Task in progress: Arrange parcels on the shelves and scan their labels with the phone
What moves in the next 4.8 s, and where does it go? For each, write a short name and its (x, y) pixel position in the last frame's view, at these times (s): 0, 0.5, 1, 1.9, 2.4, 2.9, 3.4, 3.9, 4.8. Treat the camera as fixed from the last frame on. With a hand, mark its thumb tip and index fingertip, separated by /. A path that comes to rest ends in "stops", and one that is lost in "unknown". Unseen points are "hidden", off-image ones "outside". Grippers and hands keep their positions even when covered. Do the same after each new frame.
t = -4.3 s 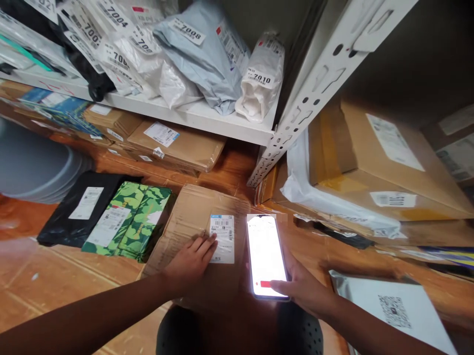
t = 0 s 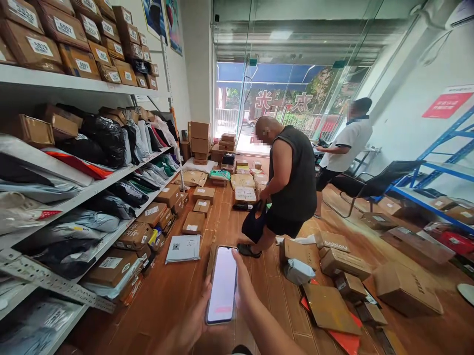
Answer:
smartphone with lit screen: (223, 285) (267, 290) (293, 311) (306, 324) (307, 320) (304, 312) (298, 307) (296, 303) (290, 296)
left hand: (207, 281)/(216, 269) (250, 287)/(243, 273) (281, 311)/(262, 287) (299, 324)/(270, 299) (305, 318)/(272, 294) unknown
right hand: (232, 248)/(224, 256) (275, 259)/(264, 258) (307, 270)/(290, 276) (316, 285)/(301, 285) (314, 278)/(297, 282) (299, 297)/(290, 282) (310, 276)/(297, 277) (298, 270)/(290, 267) (301, 279)/(284, 270)

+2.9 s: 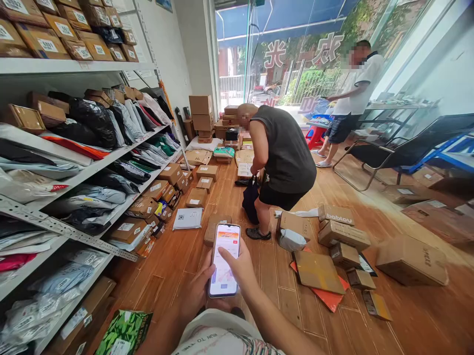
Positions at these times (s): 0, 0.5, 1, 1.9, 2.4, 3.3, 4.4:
smartphone with lit screen: (225, 259) (223, 256) (223, 253) (221, 249) (219, 244) stops
right hand: (220, 247)/(225, 238) (235, 233)/(226, 234) (225, 227)/(225, 226) (227, 234)/(221, 229) (226, 257)/(218, 232) (220, 246)/(218, 235) (224, 235)/(217, 233)

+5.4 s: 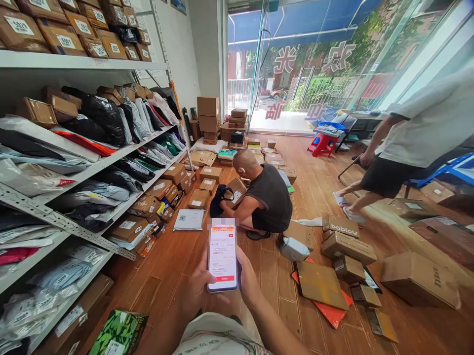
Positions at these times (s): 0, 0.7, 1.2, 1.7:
smartphone with lit screen: (222, 254) (301, 282) (372, 250) (433, 223)
right hand: (236, 249)/(222, 244) (320, 285)/(312, 279) unknown

